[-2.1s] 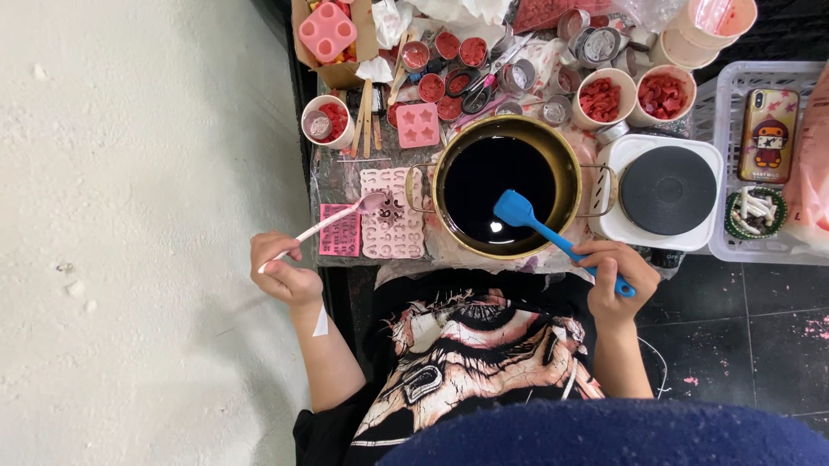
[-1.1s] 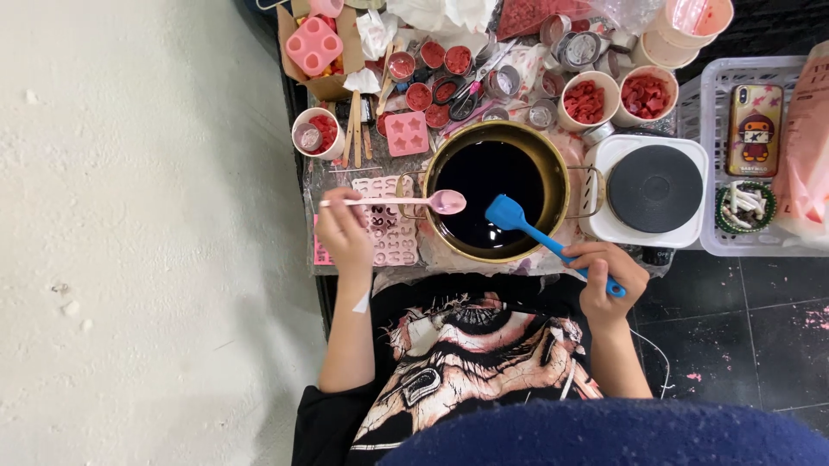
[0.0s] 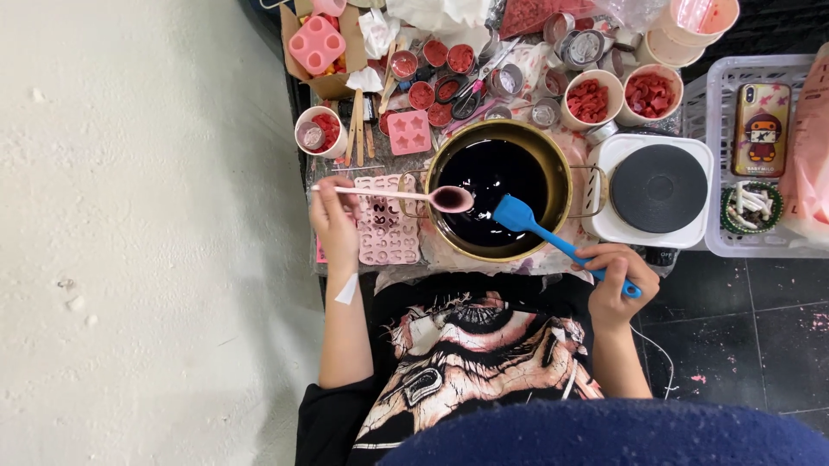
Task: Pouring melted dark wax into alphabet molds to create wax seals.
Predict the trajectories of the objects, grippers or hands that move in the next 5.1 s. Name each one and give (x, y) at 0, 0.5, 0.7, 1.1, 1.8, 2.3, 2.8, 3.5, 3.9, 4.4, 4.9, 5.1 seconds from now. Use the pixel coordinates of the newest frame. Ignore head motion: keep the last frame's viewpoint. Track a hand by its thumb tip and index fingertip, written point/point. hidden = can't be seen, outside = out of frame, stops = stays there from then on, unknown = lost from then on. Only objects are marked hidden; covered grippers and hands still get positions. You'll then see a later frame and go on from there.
long pink spoon: (399, 194) (316, 217) (314, 221) (314, 224) (321, 227) (318, 227) (317, 226) (405, 196) (430, 197) (410, 200) (333, 225) (328, 228)
blue silicone spatula: (561, 243) (553, 242) (550, 242) (540, 248) (501, 242) (488, 235) (519, 228) (560, 223) (562, 223) (563, 221) (545, 222) (541, 221)
left hand: (326, 182)/(351, 187) (237, 225)/(267, 221) (235, 230)/(264, 228) (246, 241)/(274, 234) (253, 246)/(279, 237) (249, 244)/(276, 235) (244, 241)/(272, 235) (342, 192)/(364, 195) (381, 188)/(397, 193) (341, 195)/(366, 198) (259, 229)/(286, 227) (254, 235)/(279, 232)
right hand: (622, 255)/(592, 263) (610, 252)/(584, 261) (606, 250)/(580, 260) (594, 262)/(572, 262) (509, 277)/(518, 269) (490, 269)/(498, 262) (545, 250)/(540, 255) (606, 254)/(585, 254) (604, 254)/(584, 254) (605, 252)/(582, 249) (592, 252)/(569, 253) (588, 249)/(566, 251)

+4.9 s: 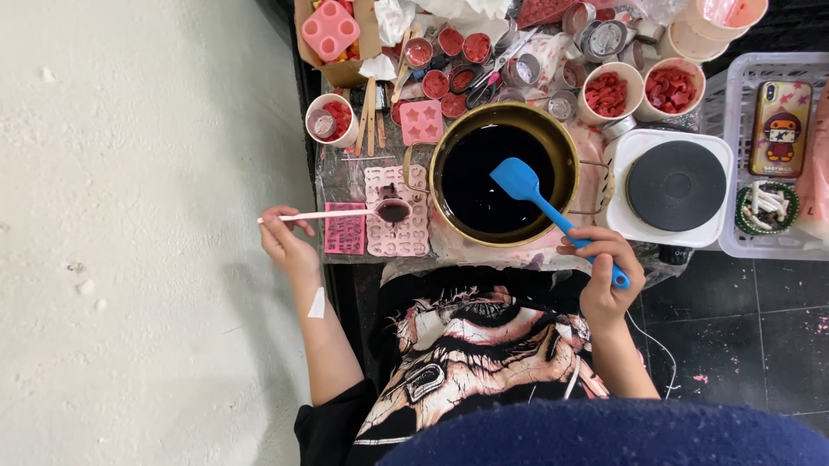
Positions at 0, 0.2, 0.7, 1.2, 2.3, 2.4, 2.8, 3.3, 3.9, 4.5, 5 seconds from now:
long pink spoon: (339, 214) (335, 217) (326, 222) (316, 228) (312, 228) stops
blue silicone spatula: (557, 219) (553, 218) (534, 225) (457, 264) (416, 216) (412, 212) (422, 222) (442, 243) (438, 239) (422, 225) (454, 219)
left hand: (265, 216)/(292, 215) (260, 222)/(285, 220) (263, 245)/(293, 232) (243, 249)/(270, 239) stops
right hand: (605, 251)/(581, 251) (601, 248)/(578, 249) (593, 259)/(563, 252) (484, 292)/(474, 284) (429, 263)/(422, 242) (418, 265)/(415, 238) (429, 272)/(430, 247) (457, 281)/(453, 263) (463, 271)/(458, 263) (447, 228)/(444, 237) (477, 202)/(477, 227)

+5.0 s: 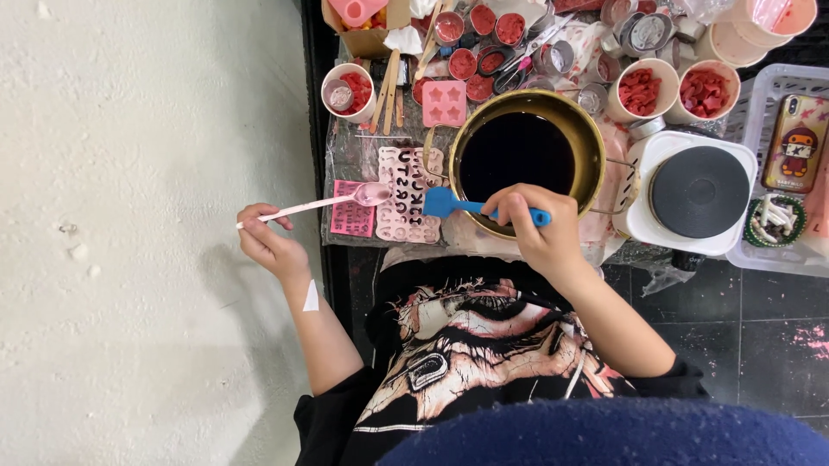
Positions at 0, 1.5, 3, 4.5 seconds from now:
long pink spoon: (321, 203) (325, 205) (392, 183) (371, 186)
blue silicone spatula: (482, 208) (481, 205) (588, 222) (577, 223)
left hand: (246, 221)/(273, 213) (250, 222)/(278, 213) (318, 179)/(345, 180) (303, 186)/(326, 186)
right hand: (510, 193)/(505, 219) (503, 189)/(495, 205) (657, 257)/(619, 254) (642, 252)/(604, 251)

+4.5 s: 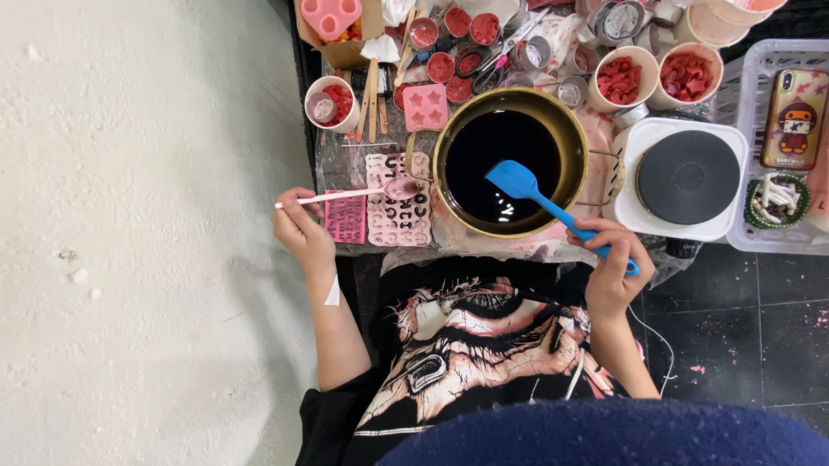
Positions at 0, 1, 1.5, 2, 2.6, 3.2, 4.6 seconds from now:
long pink spoon: (355, 193) (345, 198) (325, 200) (313, 209) (316, 209) (318, 209) (402, 172)
blue silicone spatula: (560, 215) (561, 215) (541, 234) (456, 246) (436, 242) (436, 240) (554, 227)
left hand: (287, 198)/(311, 196) (274, 220)/(299, 209) (251, 221)/(277, 213) (240, 232)/(266, 225) (243, 230)/(271, 223) (246, 231)/(273, 222) (343, 171)/(361, 172)
right hand: (625, 240)/(589, 241) (629, 240)/(593, 243) (630, 254)/(585, 257) (469, 307)/(472, 276) (436, 306)/(449, 274) (435, 298)/(447, 271) (614, 278)/(579, 260)

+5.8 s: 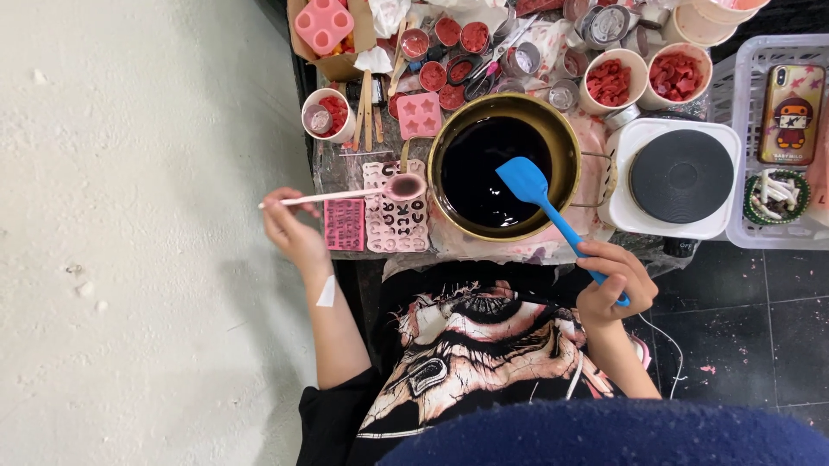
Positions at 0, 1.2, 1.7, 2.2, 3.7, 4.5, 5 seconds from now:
long pink spoon: (348, 194) (337, 181) (337, 180) (347, 182) (322, 204) (300, 209) (307, 214)
blue silicone spatula: (561, 225) (548, 228) (548, 228) (549, 229) (447, 258) (396, 199) (378, 152)
left hand: (272, 197)/(301, 194) (268, 191)/(293, 188) (270, 188)/(294, 186) (290, 188)/(311, 188) (264, 232)/(286, 221) (241, 246)/(257, 234) (243, 250)/(262, 237)
right hand: (620, 269)/(587, 258) (607, 268)/(574, 256) (605, 265)/(573, 254) (606, 265)/(574, 254) (457, 336)/(462, 291) (369, 199)/(395, 190) (350, 147)/(376, 139)

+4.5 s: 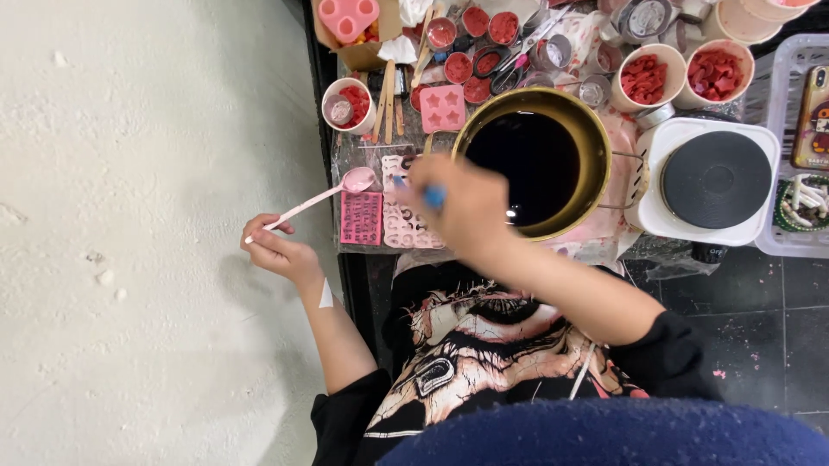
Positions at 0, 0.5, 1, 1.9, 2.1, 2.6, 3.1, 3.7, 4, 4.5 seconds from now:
long pink spoon: (315, 199) (321, 204) (324, 208) (319, 212) (316, 214) (319, 213) (336, 212) (369, 212) (367, 213) (361, 214)
blue silicone spatula: (418, 192) (388, 145) (396, 144) (382, 144) (385, 141) (397, 140) (500, 96) (525, 112) (527, 137) (527, 137)
left hand: (255, 235)/(270, 224) (257, 239)/(275, 227) (261, 240)/(280, 228) (256, 246)/(276, 233) (253, 247)/(274, 234) (256, 246)/(278, 234) (267, 238)/(291, 228) (299, 219)/(325, 216) (296, 221)/(323, 217) (291, 225)/(317, 221)
right hand: (392, 191)/(419, 182) (372, 137)/(399, 129) (397, 118)/(417, 120) (348, 136)/(389, 123) (351, 127)/(387, 119) (365, 117)/(399, 110) outside/(536, 61) (536, 53)/(562, 38) (490, 80)/(488, 38) (463, 103)/(453, 108)

